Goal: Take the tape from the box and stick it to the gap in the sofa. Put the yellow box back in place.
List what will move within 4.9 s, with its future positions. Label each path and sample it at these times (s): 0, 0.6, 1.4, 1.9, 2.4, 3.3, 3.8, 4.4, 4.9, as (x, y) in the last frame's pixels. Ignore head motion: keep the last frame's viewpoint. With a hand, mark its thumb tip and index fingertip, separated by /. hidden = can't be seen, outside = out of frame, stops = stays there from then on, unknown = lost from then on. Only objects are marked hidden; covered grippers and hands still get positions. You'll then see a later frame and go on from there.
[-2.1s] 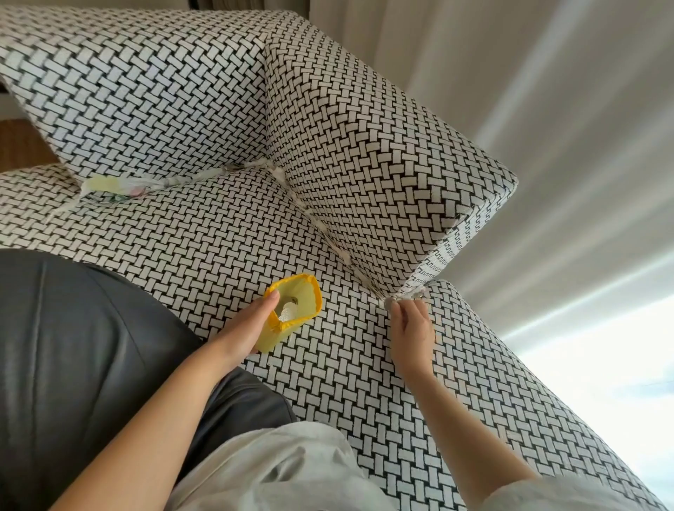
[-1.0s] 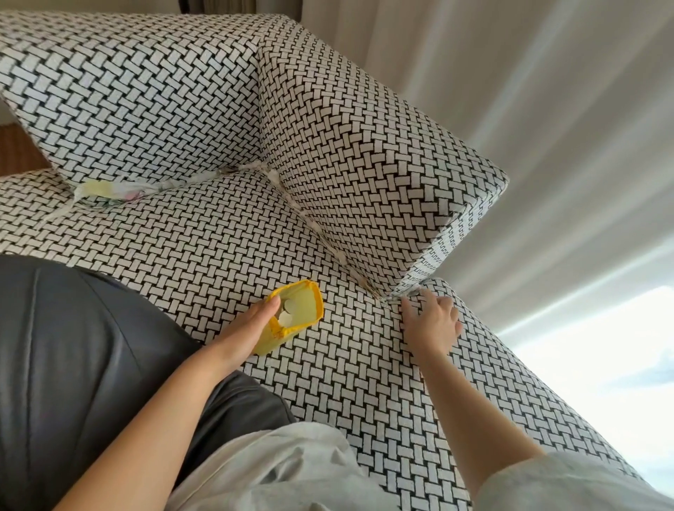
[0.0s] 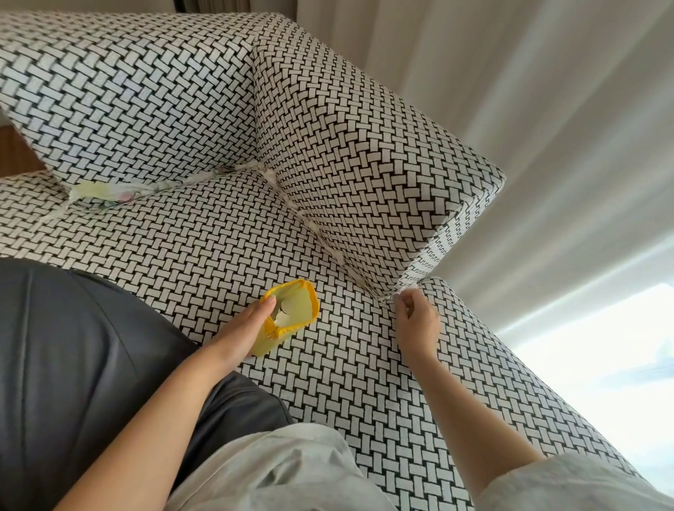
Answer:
yellow zip pouch: (285, 314) (262, 304) (239, 289) (242, 285) (237, 283) (243, 285) (235, 279) (239, 280) (207, 263)
left hand: (274, 291)/(279, 294) (245, 277)/(254, 293) (210, 267)/(257, 285) (233, 275)/(252, 270) (251, 281)/(247, 263) (232, 270)/(237, 292) (219, 266)/(233, 285) (213, 266)/(222, 281) (172, 244)/(179, 277)
right hand: (399, 297)/(397, 301) (274, 264)/(268, 264) (221, 303)/(221, 272) (245, 248)/(238, 249) (233, 260)/(235, 260) (235, 249)/(237, 259) (227, 243)/(229, 251) (265, 242)/(266, 251) (239, 224)/(232, 212)

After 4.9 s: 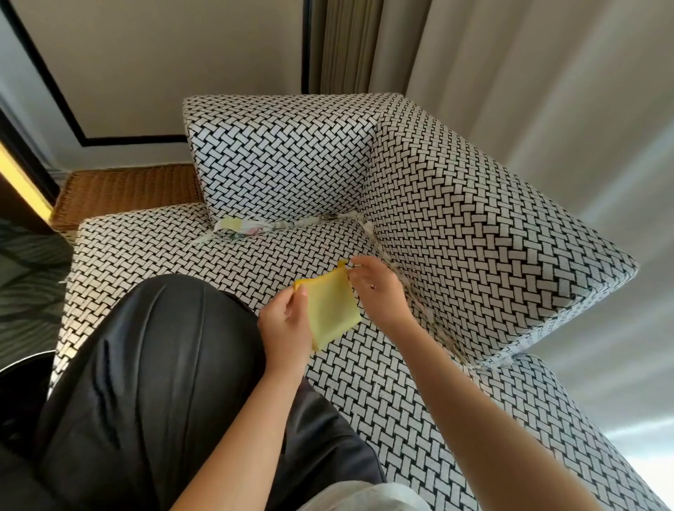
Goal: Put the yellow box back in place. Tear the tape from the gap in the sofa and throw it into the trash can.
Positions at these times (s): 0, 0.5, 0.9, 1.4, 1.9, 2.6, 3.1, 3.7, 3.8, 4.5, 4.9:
yellow zip pouch: (329, 306) (261, 232) (212, 199) (152, 154) (134, 177) (127, 189) stops
left hand: (304, 284)/(306, 314) (256, 207)/(261, 209) (176, 191)/(163, 183) (125, 154)/(129, 155) (107, 175)/(108, 176) (104, 192)/(104, 191) (116, 195)/(117, 192) (112, 194)/(121, 201) (107, 192)/(116, 203) (140, 255)/(137, 245) (192, 251)/(192, 260)
right hand: (354, 273)/(348, 262) (240, 250)/(245, 222) (229, 190)/(222, 195) (175, 148)/(169, 154) (148, 175)/(151, 178) (141, 191)/(138, 187) (144, 189)/(147, 180) (142, 189)/(147, 186) (138, 191)/(143, 192) (178, 253)/(178, 234) (248, 269)/(243, 257)

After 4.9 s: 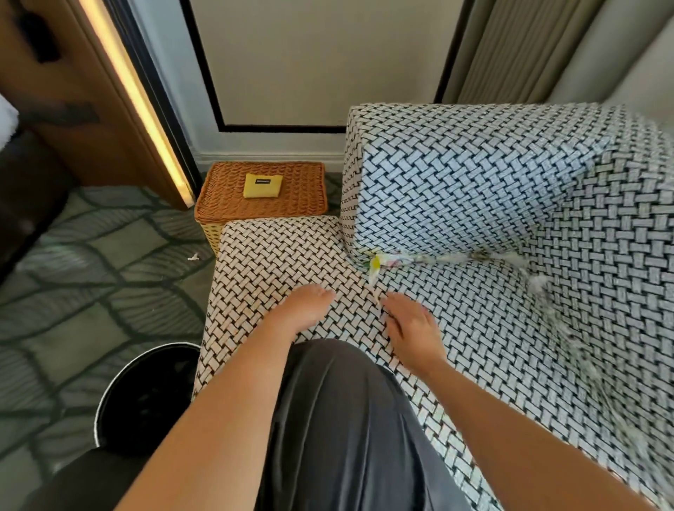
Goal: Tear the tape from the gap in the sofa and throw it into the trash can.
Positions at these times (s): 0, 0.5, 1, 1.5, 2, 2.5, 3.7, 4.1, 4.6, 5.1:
white, yellow and pink wrapper: (383, 261) (383, 261) (400, 252) (372, 247) (369, 266) (365, 264) (134, 394) (146, 406) (168, 402) (175, 394)
small crumpled white tissue: (423, 258) (423, 258) (423, 258) (423, 258) (399, 259) (392, 261) (149, 381) (149, 392) (166, 392) hidden
left hand: (336, 290)/(330, 293) (385, 276)/(361, 250) (393, 256)/(387, 256) (364, 244)/(367, 251) (375, 278)/(357, 262) (359, 260)/(357, 268) (116, 389)/(129, 411) (136, 401)/(141, 408) (147, 403)/(147, 401) (146, 354)/(148, 368)
right hand: (388, 316)/(381, 297) (419, 288)/(433, 272) (424, 268)/(434, 257) (424, 268)/(431, 259) (403, 268)/(411, 254) (398, 267)/(402, 269) (158, 369)/(173, 374) (158, 383)/(167, 386) (176, 388)/(177, 392) (195, 325)/(191, 321)

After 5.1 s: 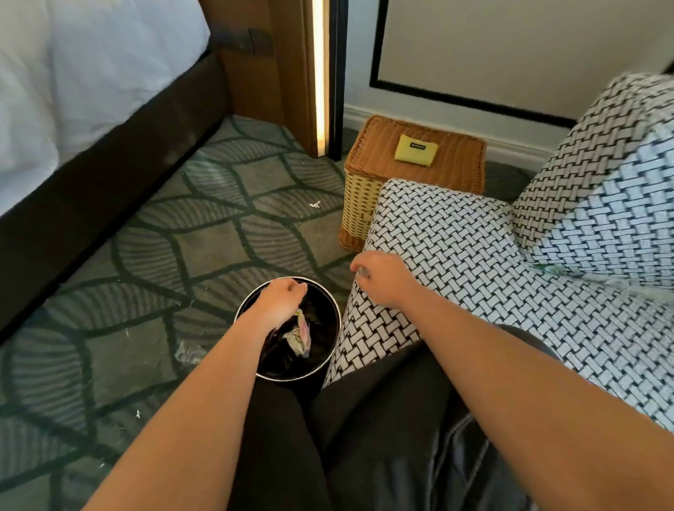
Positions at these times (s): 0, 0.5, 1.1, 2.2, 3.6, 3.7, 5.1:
green and white wrapper: (552, 271) (552, 271) (552, 271) (580, 277) (605, 293) (610, 298) (321, 278)
left hand: (305, 282)/(304, 296) (486, 264)/(480, 285) (555, 292)/(527, 268) (549, 263)/(533, 267) (538, 266)/(543, 266) (553, 270)/(553, 275) (279, 304)/(294, 306)
right hand: (356, 271)/(349, 267) (531, 295)/(518, 288) (599, 302)/(612, 294) (603, 275)/(605, 277) (603, 284)/(616, 286) (602, 292)/(610, 299) (323, 270)/(329, 269)

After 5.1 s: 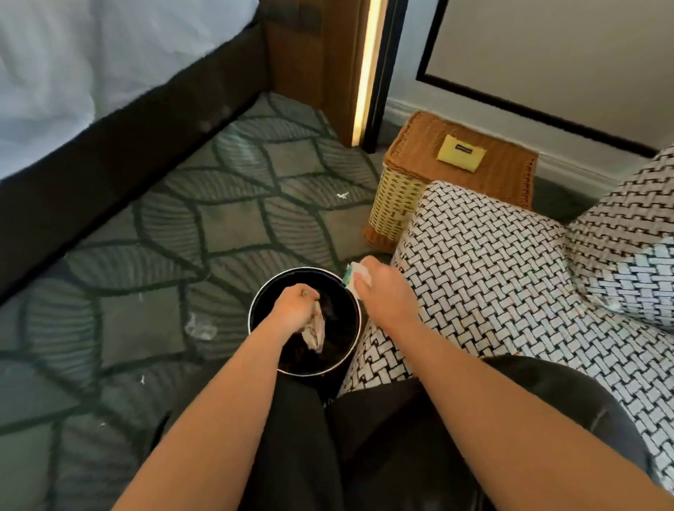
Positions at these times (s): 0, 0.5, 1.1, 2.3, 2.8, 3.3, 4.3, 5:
green and white wrapper: (355, 277) (318, 309) (324, 318) stops
white tissue scrap: (620, 307) (620, 307) (620, 307) (620, 307) (620, 307) (620, 307) (626, 310) (622, 347)
left hand: (305, 297)/(320, 301) (288, 310)/(288, 303) (321, 306)/(318, 317) (591, 343)/(564, 308) (622, 319)/(591, 293) (629, 312)/(590, 300) (608, 291)/(602, 312) (609, 327)/(596, 345)
right hand: (359, 269)/(365, 268) (315, 305)/(323, 296) (350, 276)/(355, 271) (673, 367)/outside outside outside outside outside

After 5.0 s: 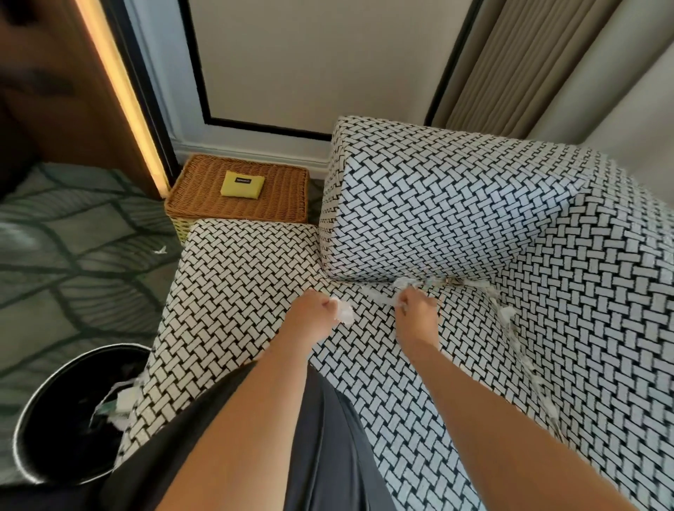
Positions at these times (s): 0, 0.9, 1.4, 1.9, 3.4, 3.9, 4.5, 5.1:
white tissue scrap: (342, 311) (60, 399) (80, 409) (89, 408) hidden hidden hidden hidden
long white tissue strip: (382, 297) (81, 372) (94, 422) (73, 445) hidden hidden hidden hidden
left hand: (329, 299)/(333, 315) (51, 391)/(33, 424) (65, 405)/(65, 428) (78, 400)/(75, 419) (407, 303)/(391, 279) (421, 290)/(398, 279) (419, 280)/(394, 285) (417, 278)/(399, 291)
right hand: (401, 305)/(397, 301) (113, 361)/(104, 366) (110, 393)/(110, 394) (108, 369)/(111, 365) (445, 294)/(466, 285) (440, 280)/(469, 284) (441, 282)/(464, 282) (443, 278)/(451, 276)

